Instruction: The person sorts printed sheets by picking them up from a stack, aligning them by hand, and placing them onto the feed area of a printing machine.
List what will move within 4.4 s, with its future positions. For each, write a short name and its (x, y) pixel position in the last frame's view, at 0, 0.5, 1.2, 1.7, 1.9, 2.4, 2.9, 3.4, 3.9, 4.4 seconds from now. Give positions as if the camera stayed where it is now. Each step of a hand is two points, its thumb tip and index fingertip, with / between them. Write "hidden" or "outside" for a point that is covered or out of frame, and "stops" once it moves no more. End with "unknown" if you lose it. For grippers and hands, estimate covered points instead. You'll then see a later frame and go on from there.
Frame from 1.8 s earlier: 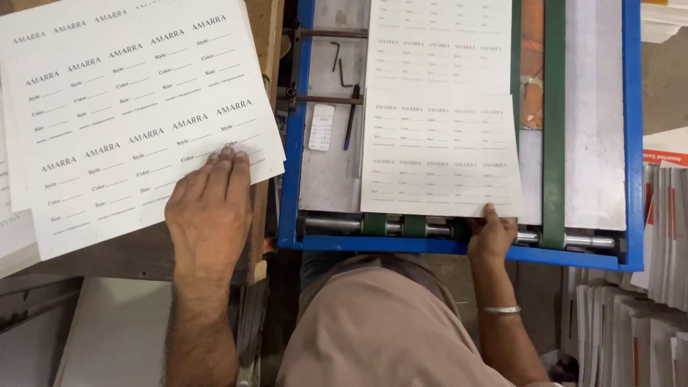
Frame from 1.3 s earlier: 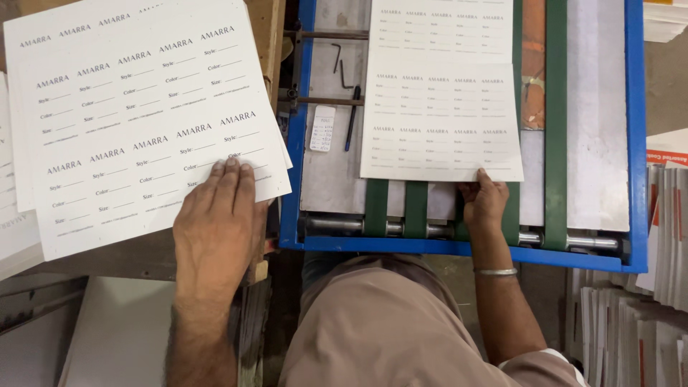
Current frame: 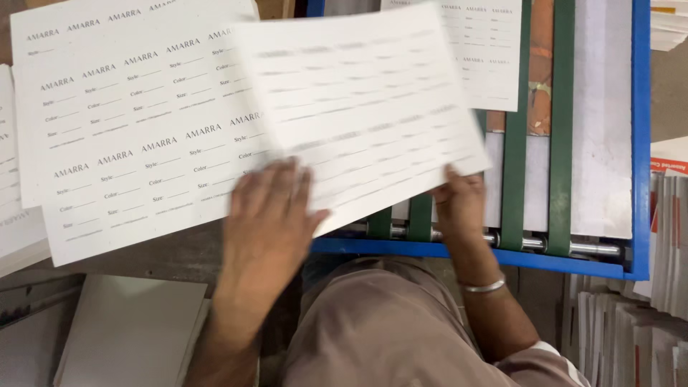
white printed label sheet: (360, 118) (440, 134) (448, 72) (448, 72) (448, 72) (448, 72) hidden hidden hidden hidden
white printed label sheet: (156, 138) (146, 137) (156, 139) (277, 125) (354, 132) (440, 137) (440, 101) (439, 29) stops
white printed label sheet: hidden hidden hidden (95, 152) (95, 152) (151, 131) (149, 137) (277, 128) (449, 124) (438, 132)
white printed label sheet: hidden hidden hidden hidden hidden hidden hidden (86, 147) (121, 125) (127, 128)
left hand: (328, 212)/(305, 169) (242, 185)/(241, 171) (238, 205)/(234, 177) (372, 222)/(359, 175) (305, 200)/(282, 162) (239, 175)/(240, 163) (229, 200)/(227, 168) (368, 206)/(372, 172) (238, 174)/(239, 151) (233, 178)/(216, 151)
right hand: (448, 167)/(442, 161) (486, 190)/(486, 186) (475, 161)/(467, 159) (390, 191)/(374, 180) (462, 169)/(457, 159) (497, 192)/(497, 184) (478, 162)/(469, 159) (387, 192)/(377, 168) (503, 174)/(504, 165) (489, 187)/(490, 177)

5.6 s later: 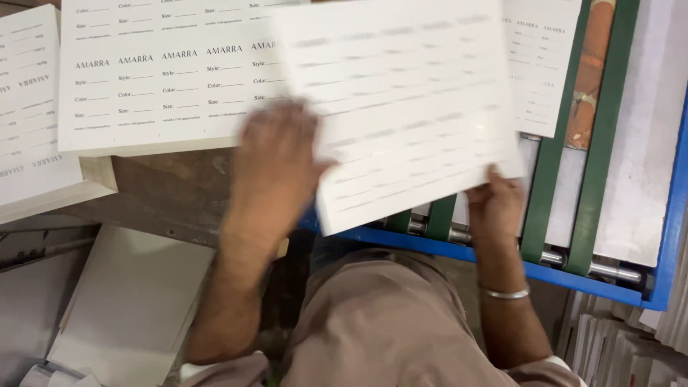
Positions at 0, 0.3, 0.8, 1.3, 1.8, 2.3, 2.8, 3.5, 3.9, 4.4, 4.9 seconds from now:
white printed label sheet: (398, 108) (490, 135) (481, 129) (496, 80) (496, 80) (496, 80) (496, 80) hidden hidden hidden hidden
white printed label sheet: (177, 48) (181, 47) (194, 74) (196, 73) (329, 100) (479, 125) (480, 124) (512, 64) stops
white printed label sheet: hidden hidden hidden hidden (140, 80) (186, 61) (193, 69) (226, 73) (336, 103) (476, 150) (473, 121)
white printed label sheet: hidden hidden hidden hidden hidden hidden hidden (91, 71) (91, 71) (195, 59) (202, 71)
left hand: (339, 167)/(314, 113) (275, 137)/(259, 95) (273, 145)/(270, 140) (270, 172)/(266, 143) (391, 208)/(390, 162) (274, 149)/(265, 119) (271, 154)/(270, 136) (285, 146)/(272, 123) (389, 201)/(379, 159) (272, 144)/(269, 125) (276, 151)/(274, 134)
right hand: (493, 166)/(484, 158) (541, 199)/(540, 192) (520, 200)/(517, 193) (507, 172)/(498, 166) (411, 188)/(402, 165) (521, 185)/(521, 183) (515, 187)/(514, 178) (453, 175)/(443, 164) (434, 168)/(429, 148) (520, 204)/(522, 200) (506, 170)/(500, 165)

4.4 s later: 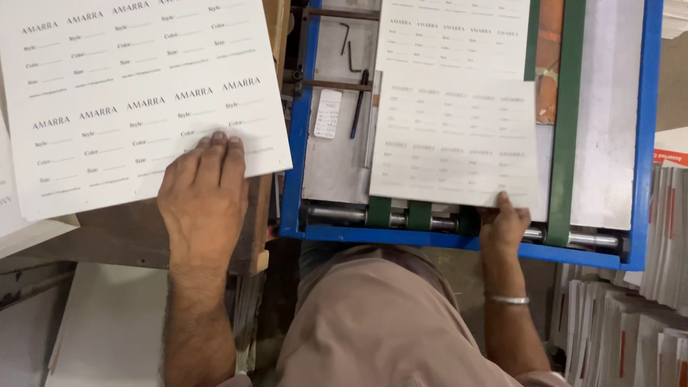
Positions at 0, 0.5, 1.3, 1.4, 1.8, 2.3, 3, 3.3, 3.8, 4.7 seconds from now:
white printed label sheet: (456, 142) (451, 112) (472, 63) (472, 63) (472, 63) (472, 63) hidden hidden hidden hidden
white printed label sheet: (142, 86) (150, 98) (271, 122) (314, 115) (457, 143) (449, 118) (454, 66) stops
white printed label sheet: hidden hidden (87, 107) (87, 107) (134, 83) (146, 92) (143, 97) (254, 119) (447, 111) (450, 89)
white printed label sheet: hidden hidden hidden hidden hidden hidden hidden (70, 101) (138, 91) (149, 108)
left hand: (240, 161)/(234, 143) (246, 169)/(241, 151) (373, 218)/(366, 176) (346, 208)/(330, 167) (248, 161)/(229, 127) (249, 172)/(235, 146) (207, 185)/(204, 151) (330, 197)/(337, 159) (249, 172)/(237, 142) (237, 182)/(228, 163)
right hand: (505, 192)/(506, 187) (488, 159)/(482, 154) (401, 181)/(392, 161) (431, 162)/(425, 157) (507, 192)/(509, 188) (496, 172)/(497, 163) (462, 169)/(455, 163) (392, 201)/(378, 175) (506, 165)/(510, 158) (494, 143)/(489, 138)

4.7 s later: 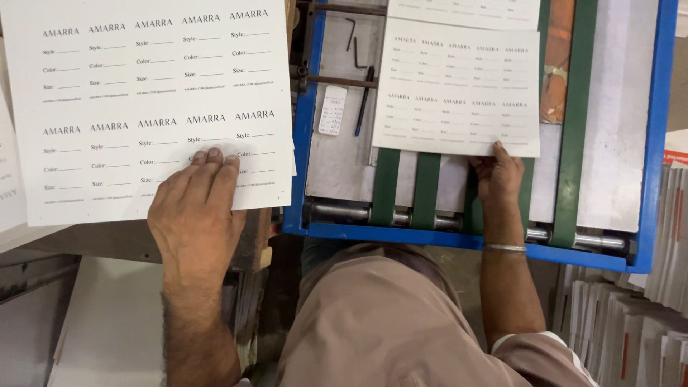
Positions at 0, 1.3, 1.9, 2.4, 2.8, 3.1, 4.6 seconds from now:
white printed label sheet: (457, 86) (528, 24) (528, 24) hidden hidden hidden hidden
white printed label sheet: (153, 108) (434, 83) (458, 87) (445, 69) stops
white printed label sheet: hidden (149, 84) (151, 95) (176, 104) (390, 84) (462, 118) (465, 43)
white printed label sheet: hidden hidden hidden (27, 109) (27, 109) (131, 81) (253, 99)
left hand: (241, 181)/(232, 162) (277, 185)/(255, 143) (244, 171)/(230, 142) (249, 167)/(245, 124) (328, 178)/(306, 135) (246, 150)/(239, 123) (310, 181)/(303, 137)
right hand: (501, 141)/(496, 136) (498, 151)/(494, 145) (502, 143)/(498, 136) (453, 155)/(440, 145) (462, 144)/(458, 132) (503, 168)/(504, 163) (392, 187)/(377, 161)

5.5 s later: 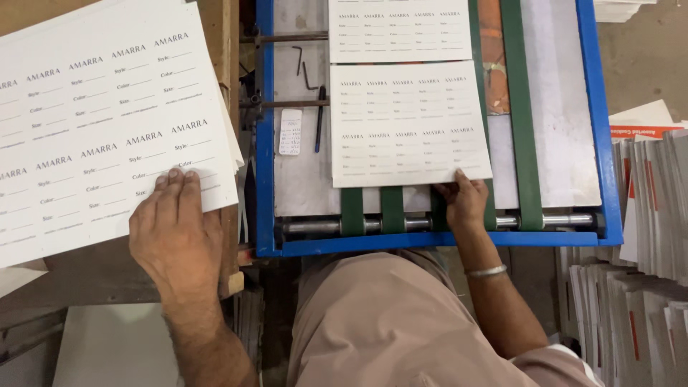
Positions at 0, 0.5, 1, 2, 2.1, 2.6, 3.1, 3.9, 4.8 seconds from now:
white printed label sheet: (409, 123) (393, 88) (393, 88) (393, 88) (393, 88) hidden hidden hidden hidden
white printed label sheet: (97, 134) (82, 137) (216, 156) (403, 121) (404, 112) (398, 79) stops
white printed label sheet: hidden hidden (30, 136) (90, 120) (88, 114) (93, 123) (249, 130) (411, 116) (401, 72)
white printed label sheet: hidden hidden hidden hidden hidden hidden (26, 138) (91, 127) (232, 162)
left hand: (198, 196)/(191, 179) (196, 193)/(189, 171) (361, 205)/(349, 171) (200, 173)/(196, 162) (209, 183)/(197, 164) (206, 191)/(195, 174) (349, 214)/(332, 174) (193, 168)/(186, 149) (337, 207)/(328, 169)
right hand: (460, 170)/(455, 166) (458, 144)/(450, 146) (375, 176)/(361, 154) (460, 153)/(456, 149) (458, 146)/(450, 142) (442, 166)/(433, 163) (372, 160)/(362, 144) (465, 156)/(466, 150) (360, 191)/(344, 168)

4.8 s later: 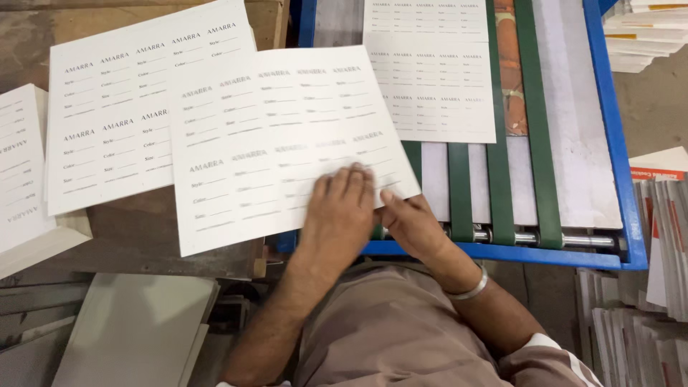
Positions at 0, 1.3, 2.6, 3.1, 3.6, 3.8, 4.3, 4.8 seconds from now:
white printed label sheet: (288, 143) (435, 131) outside outside outside outside hidden hidden
white printed label sheet: (134, 105) (164, 122) (452, 146) (437, 132) (427, 95) stops
white printed label sheet: hidden hidden (153, 111) (165, 117) (161, 123) (203, 124) (423, 115) (434, 149)
white printed label sheet: hidden hidden hidden hidden hidden (73, 97) (73, 97) (169, 108)
left hand: (365, 205)/(360, 168) (246, 174)/(246, 165) (229, 176)/(229, 150) (233, 169)/(230, 150) (227, 178)/(224, 153) (273, 176)/(269, 139) (261, 159)/(240, 124) (240, 156)/(240, 148)
right hand: (387, 192)/(373, 171) (472, 169)/(464, 166) (494, 194)/(492, 189) (475, 180)/(468, 177) (456, 161)/(447, 161) (402, 173)/(386, 164) (479, 156)/(480, 155) (483, 193)/(482, 187)

